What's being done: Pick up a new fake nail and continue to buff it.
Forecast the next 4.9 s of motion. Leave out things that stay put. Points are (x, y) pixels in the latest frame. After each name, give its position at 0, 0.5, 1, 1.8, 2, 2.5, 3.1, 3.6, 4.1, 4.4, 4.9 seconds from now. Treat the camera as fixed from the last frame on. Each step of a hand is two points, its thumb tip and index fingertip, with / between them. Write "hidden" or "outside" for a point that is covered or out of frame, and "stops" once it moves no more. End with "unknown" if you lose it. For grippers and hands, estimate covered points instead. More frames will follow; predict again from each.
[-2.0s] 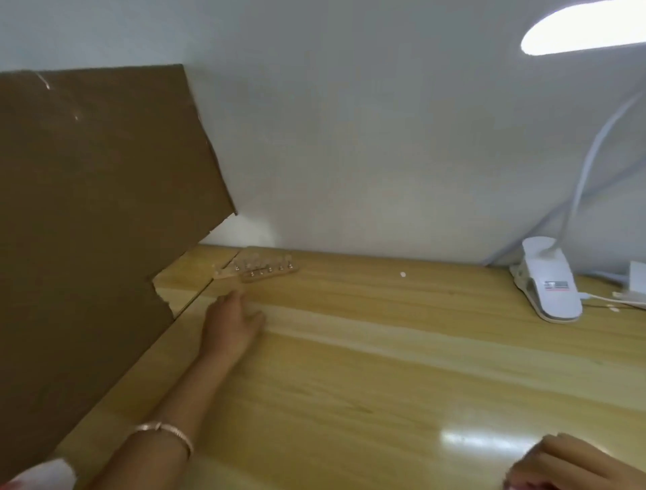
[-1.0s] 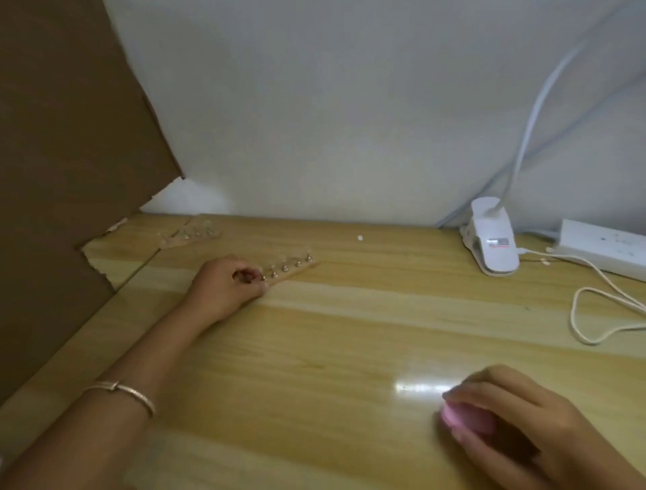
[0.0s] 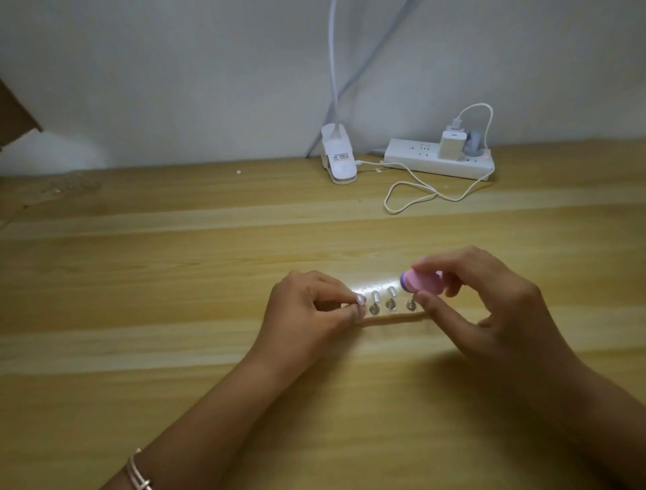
pink and purple nail buffer: (423, 281) (390, 326) (385, 336) (389, 328) (401, 317) (390, 336) (394, 328) (402, 315) (405, 307) (405, 306) (395, 330)
clear fake nail on metal peg: (360, 302) hidden hidden hidden hidden hidden hidden hidden (385, 318) stops
left hand: (364, 311)/(367, 300) (378, 331)/(392, 322) (391, 332)/(402, 333) (386, 328)/(399, 331) (386, 325)/(400, 322) (387, 327)/(397, 325) (387, 327)/(399, 331) (385, 326)/(396, 323) (378, 322)/(392, 328) (380, 324)/(393, 330) (381, 327)/(385, 358)
right hand: (422, 295)/(419, 273) (400, 325)/(388, 305) (399, 327)/(386, 316) (402, 320)/(388, 308) (411, 313)/(395, 299) (403, 328)/(390, 321) (406, 323)/(392, 307) (412, 313)/(400, 297) (415, 309)/(403, 294) (415, 306)/(403, 293) (404, 321)/(392, 307)

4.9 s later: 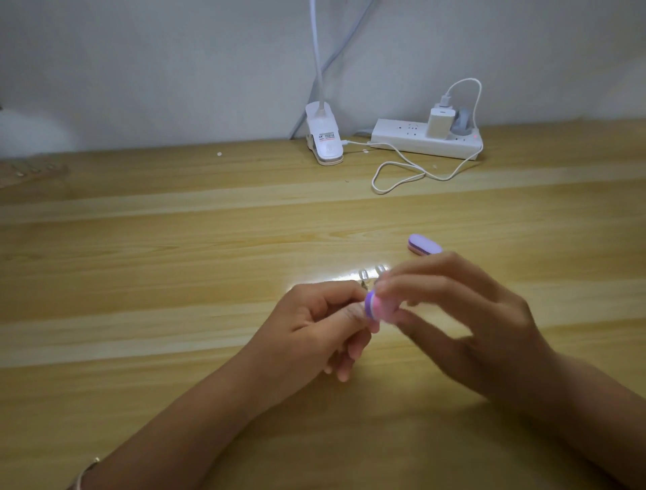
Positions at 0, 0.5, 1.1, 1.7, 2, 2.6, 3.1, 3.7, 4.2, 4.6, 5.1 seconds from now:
pink and purple nail buffer: (384, 305) (394, 289) (391, 294) (390, 293) (389, 295) (381, 302) (396, 272) (384, 293) (375, 307) (386, 292) (393, 286)
left hand: (369, 303)/(374, 335) (363, 298)/(371, 329) (375, 308)/(385, 302) (375, 308)/(381, 297) (377, 308)/(383, 299) (375, 309)/(383, 295) (370, 301)/(376, 295) (370, 301)/(375, 290) (374, 299)/(380, 289) (367, 297)/(379, 289) (362, 292)/(373, 291)
right hand: (393, 296)/(380, 282) (406, 287)/(390, 274) (399, 288)/(386, 275) (396, 289)/(384, 277) (397, 289)/(384, 280) (390, 294)/(379, 286) (406, 275)/(394, 263) (394, 295)/(381, 278) (389, 300)/(376, 292) (394, 290)/(385, 281) (397, 287)/(393, 270)

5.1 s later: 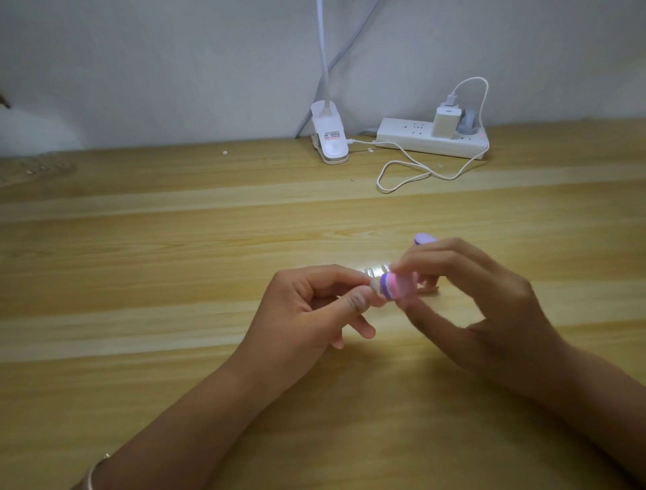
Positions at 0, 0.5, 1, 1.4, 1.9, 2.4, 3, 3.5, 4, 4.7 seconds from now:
pink and purple nail buffer: (400, 285) (437, 299) (444, 325) (442, 324) (461, 300) (457, 266) (402, 293) (415, 281) (412, 268) (413, 275)
clear fake nail on metal peg: (376, 285) (383, 292) (382, 297) (379, 298) (393, 297) (388, 304) (388, 302) (382, 284) (379, 276) (387, 276)
left hand: (369, 290)/(380, 289) (378, 295)/(387, 294) (377, 303)/(387, 299) (374, 301)/(385, 301) (397, 320)/(402, 288) (395, 322)/(391, 287) (397, 319)/(396, 293) (381, 301)/(402, 294) (368, 279)/(396, 280) (382, 283)/(406, 273)
right hand: (404, 286)/(400, 269) (398, 311)/(395, 292) (391, 297)/(394, 293) (388, 294)/(388, 291) (403, 287)/(400, 278) (448, 278)/(429, 250) (405, 291)/(397, 267) (415, 280)/(414, 271) (407, 274)/(415, 252) (412, 279)/(410, 267)

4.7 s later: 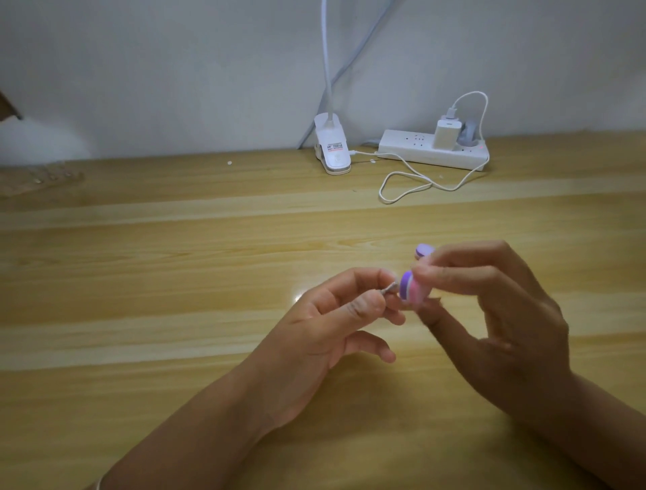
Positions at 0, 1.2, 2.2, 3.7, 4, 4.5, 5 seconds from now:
pink and purple nail buffer: (415, 287) (417, 290) (427, 265) (415, 273) (407, 279) (418, 268) (374, 316)
clear fake nail on metal peg: (390, 288) (391, 293) (328, 251) (330, 307) stops
clear fake nail on metal peg: (372, 289) (372, 289) (372, 289) (372, 289) (353, 301) (368, 302) hidden
left hand: (385, 295)/(408, 285) (393, 300)/(410, 289) (339, 269)/(336, 245) (349, 307)/(350, 294) (358, 304)/(361, 297) (362, 312)/(373, 309) (375, 303)/(387, 294)
right hand: (414, 291)/(412, 280) (416, 293)/(416, 279) (428, 271)/(429, 259) (418, 283)/(409, 269) (411, 286)/(400, 269) (419, 277)/(414, 252) (393, 307)/(376, 301)

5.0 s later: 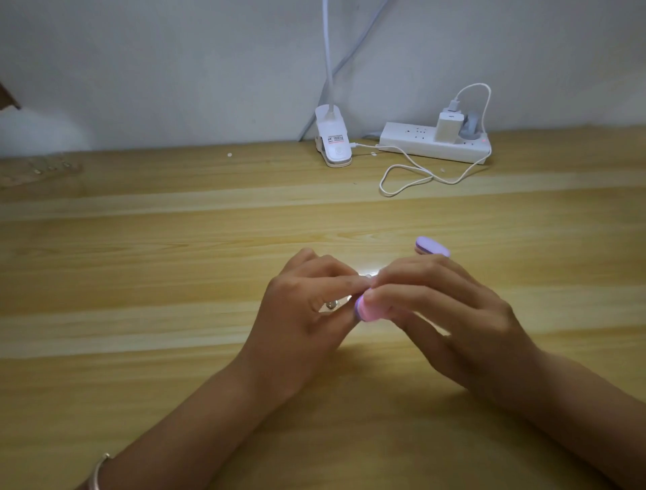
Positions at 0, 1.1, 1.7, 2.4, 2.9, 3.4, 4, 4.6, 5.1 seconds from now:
pink and purple nail buffer: (372, 307) (382, 300) (401, 276) (409, 272) (400, 282) (395, 292) (395, 296) (375, 315) (386, 300)
left hand: (374, 294)/(386, 285) (372, 292)/(381, 279) (374, 290)/(382, 282) (379, 294)/(385, 298) (369, 292)/(382, 301) (374, 295)/(384, 318) (374, 290)/(382, 322) (375, 289)/(370, 324) (370, 289)/(373, 318)
right hand: (392, 298)/(375, 292) (398, 292)/(385, 285) (411, 276)/(401, 267) (416, 276)/(405, 265) (409, 286)/(398, 277) (408, 289)/(395, 271) (406, 295)/(392, 282) (395, 306)/(380, 292) (399, 294)/(388, 280)

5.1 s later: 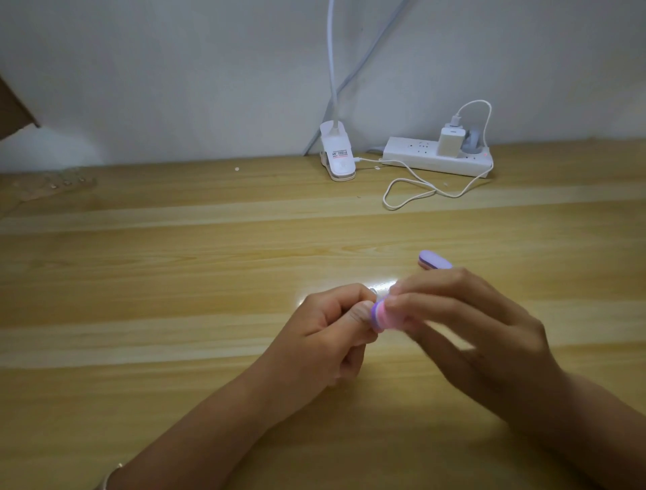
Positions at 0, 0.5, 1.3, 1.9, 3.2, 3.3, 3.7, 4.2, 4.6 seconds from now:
pink and purple nail buffer: (389, 314) (398, 302) (402, 298) (396, 309) (399, 309) (383, 328) (403, 302) (417, 282) (407, 291)
clear fake nail on metal peg: hidden hidden (381, 303) hidden hidden hidden (382, 306) (332, 263) (364, 297)
left hand: (373, 304)/(376, 333) (375, 303)/(374, 334) (375, 302)/(376, 334) (381, 309)/(396, 328) (375, 311)/(390, 332) (375, 309)/(391, 334) (375, 304)/(384, 333) (334, 267)/(339, 268) (370, 304)/(370, 304)
right hand: (402, 309)/(390, 295) (412, 303)/(398, 287) (417, 298)/(402, 285) (410, 308)/(396, 292) (413, 309)/(396, 298) (404, 321)/(386, 311) (416, 307)/(401, 294) (425, 285)/(416, 271) (421, 289)/(408, 278)

